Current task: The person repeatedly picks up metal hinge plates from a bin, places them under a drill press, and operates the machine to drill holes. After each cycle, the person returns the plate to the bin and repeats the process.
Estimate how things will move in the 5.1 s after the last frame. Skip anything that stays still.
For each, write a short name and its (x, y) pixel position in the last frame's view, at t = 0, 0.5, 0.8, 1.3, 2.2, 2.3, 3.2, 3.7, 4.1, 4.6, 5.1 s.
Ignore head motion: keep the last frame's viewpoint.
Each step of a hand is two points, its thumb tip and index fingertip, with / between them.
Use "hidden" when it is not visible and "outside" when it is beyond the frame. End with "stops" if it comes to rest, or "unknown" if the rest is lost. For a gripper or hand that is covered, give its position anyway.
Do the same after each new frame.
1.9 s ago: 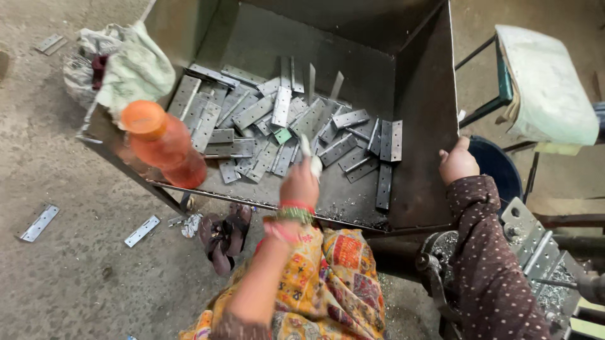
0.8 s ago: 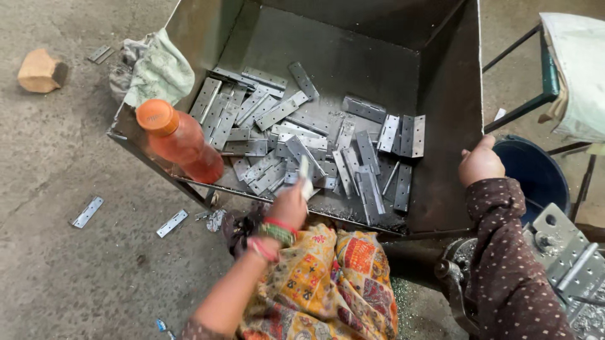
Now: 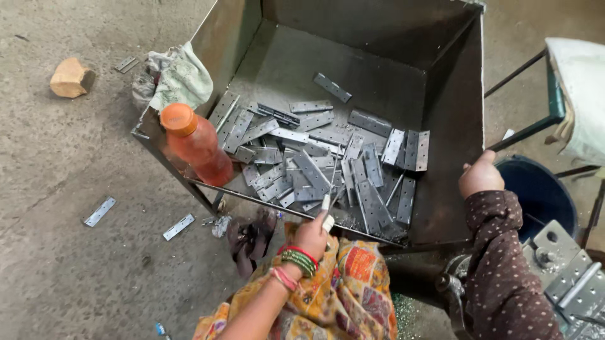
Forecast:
long metal tongs: (337, 175) (237, 134) (246, 149) (288, 194) (344, 184) (346, 185) (328, 161) (404, 135) (370, 185) (362, 171) (457, 130)
left hand: (319, 219)/(322, 205) (252, 167)/(248, 158) (258, 189)/(255, 177) (293, 249)/(290, 233) (340, 230)/(337, 214) (340, 230)/(338, 213) (311, 197)/(317, 185) (391, 162)/(391, 161) (349, 217)/(355, 202) (346, 195)/(346, 188) (435, 175)/(428, 168)
right hand: (468, 166)/(489, 157) (465, 166)/(485, 161) (465, 166)/(485, 161) (468, 166)/(488, 161) (467, 167)/(487, 160) (467, 167)/(487, 160) (463, 166)/(480, 160) (463, 167)/(478, 162) (461, 167)/(474, 162) stops

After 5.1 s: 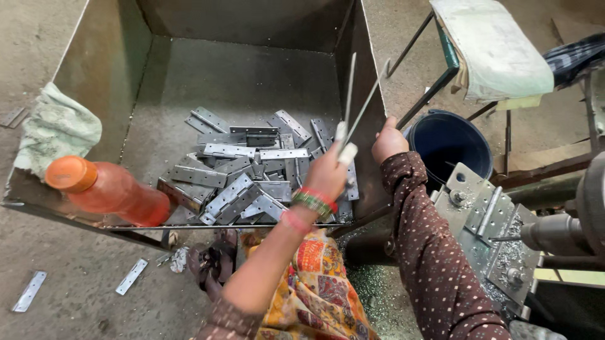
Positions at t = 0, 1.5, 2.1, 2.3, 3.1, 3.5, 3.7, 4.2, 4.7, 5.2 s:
long metal tongs: (357, 104) (373, 109) stops
steel hinge plate: (489, 212) (489, 212) (489, 212) (489, 212) (475, 211) (476, 209) (475, 208) (478, 204) hidden hidden
steel hinge plate: hidden (219, 210) (232, 204) (242, 214) (452, 257) (451, 254) (449, 254) (452, 251) (456, 237) (465, 219)
metal drill press lever: hidden hidden hidden hidden (420, 322) (398, 324) (394, 315) (392, 318) (392, 321) (399, 319)
left hand: (350, 151)/(345, 145) (227, 210)/(226, 199) (231, 221)/(214, 211) (234, 221)/(229, 210) (438, 288)/(439, 274) (433, 280)/(431, 268) (432, 277)/(430, 265) (433, 277)/(430, 266) (441, 258)/(438, 243) (446, 247)/(442, 236)
right hand: (380, 131)/(389, 130) (390, 137)/(405, 124) (364, 167)/(384, 135) (402, 289)/(418, 268) outside (391, 336)/outside (385, 333)/(398, 336) (380, 327)/(392, 325) (385, 329)/(397, 331) (386, 332)/(399, 336)

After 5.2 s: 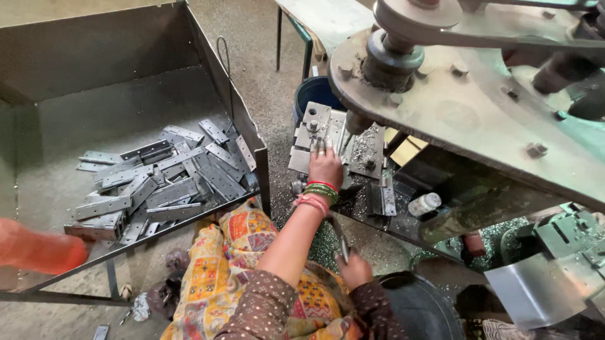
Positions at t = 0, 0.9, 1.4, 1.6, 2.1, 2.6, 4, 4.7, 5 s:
steel hinge plate: (338, 134) (336, 128) (335, 127) (335, 128) (334, 181) (315, 157) (333, 159) (331, 148) (336, 137)
left hand: (335, 161)/(332, 155) (330, 152)/(329, 152) (328, 151)/(327, 149) (327, 152)/(326, 153) (327, 201)/(328, 189) (338, 171)/(338, 160) (330, 179)/(326, 173) (330, 172)/(326, 164) (337, 163)/(331, 160)
right hand: (334, 255)/(347, 254) (334, 256)/(347, 255) (328, 257)/(338, 252) (333, 255)/(342, 258) (341, 244)/(354, 239) (340, 244)/(352, 243) (330, 255)/(341, 251) (329, 257)/(341, 250) (339, 256)/(351, 255)

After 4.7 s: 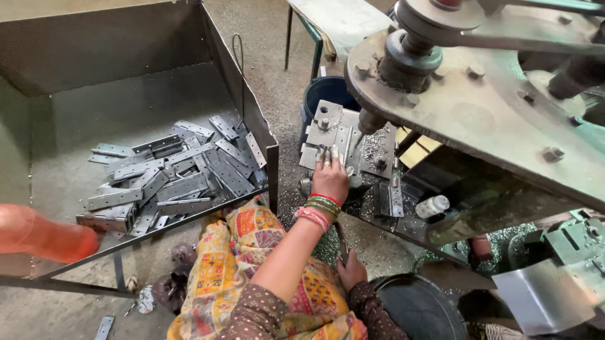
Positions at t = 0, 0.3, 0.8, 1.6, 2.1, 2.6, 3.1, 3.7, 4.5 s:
steel hinge plate: (344, 147) (349, 137) (350, 132) (353, 124) (353, 124) (353, 124) (353, 124) (351, 125) (353, 110)
steel hinge plate: hidden hidden hidden hidden (196, 186) (189, 187) (320, 143) (346, 161) (347, 146)
metal drill press lever: (341, 243) (350, 237) (353, 237) (368, 233) (378, 238) (374, 236) (355, 238) (351, 234) (347, 242)
left hand: (341, 171)/(337, 163) (348, 163)/(342, 159) (341, 163)/(340, 159) (240, 185)/(232, 173) (200, 192)/(194, 171) (188, 196)/(188, 190) (312, 166)/(315, 151) (344, 181)/(340, 172) (342, 168)/(338, 158)
right hand: (337, 257)/(348, 250) (346, 256)/(358, 255) (347, 258)/(358, 259) (363, 254)/(376, 256) (371, 258)/(379, 258) (367, 256)/(377, 258) (348, 255)/(360, 257) (345, 252)/(362, 255) (344, 259)/(356, 256)

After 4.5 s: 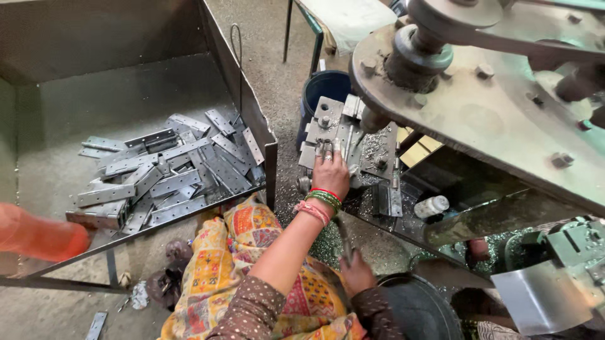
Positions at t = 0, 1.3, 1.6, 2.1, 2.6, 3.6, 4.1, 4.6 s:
steel hinge plate: (348, 144) (350, 124) (348, 136) (353, 179) (333, 160) (347, 143) (349, 135) (350, 132)
left hand: (342, 167)/(338, 156) (341, 148)/(340, 146) (340, 166)/(336, 167) (355, 181)/(344, 175) (335, 174)/(323, 158) (345, 164)/(340, 152) (343, 164)/(341, 160) (340, 165)/(338, 158)

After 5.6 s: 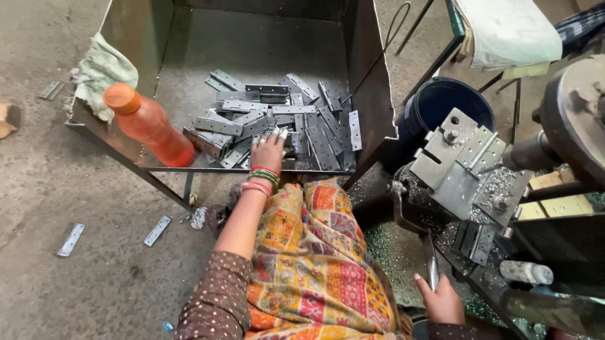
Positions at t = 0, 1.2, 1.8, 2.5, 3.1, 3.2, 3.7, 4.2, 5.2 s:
steel hinge plate: (482, 152) (482, 152) (474, 146) (479, 136) hidden hidden hidden hidden hidden
steel hinge plate: (277, 144) (359, 150) (448, 185) (454, 170) (461, 160) (463, 160) (466, 151) (464, 158) (433, 171)
metal drill press lever: (431, 263) (420, 260) (410, 256) (405, 255) (405, 257) (398, 259) (404, 259) (412, 258) (414, 258)
left hand: (283, 151)/(285, 134) (348, 145)/(343, 126) (436, 204)/(434, 193) (437, 192)/(435, 184) (441, 186)/(439, 181) (444, 185)/(444, 176) (443, 172)/(443, 169) (439, 188)/(434, 186) (427, 179)/(423, 161)
right hand: (417, 277)/(433, 288) (406, 275)/(420, 284) (399, 272)/(412, 281) (393, 273)/(405, 277) (394, 274)/(404, 279) (389, 273)/(399, 273) (391, 276)/(402, 280) (398, 274)/(411, 284) (403, 272)/(416, 281)

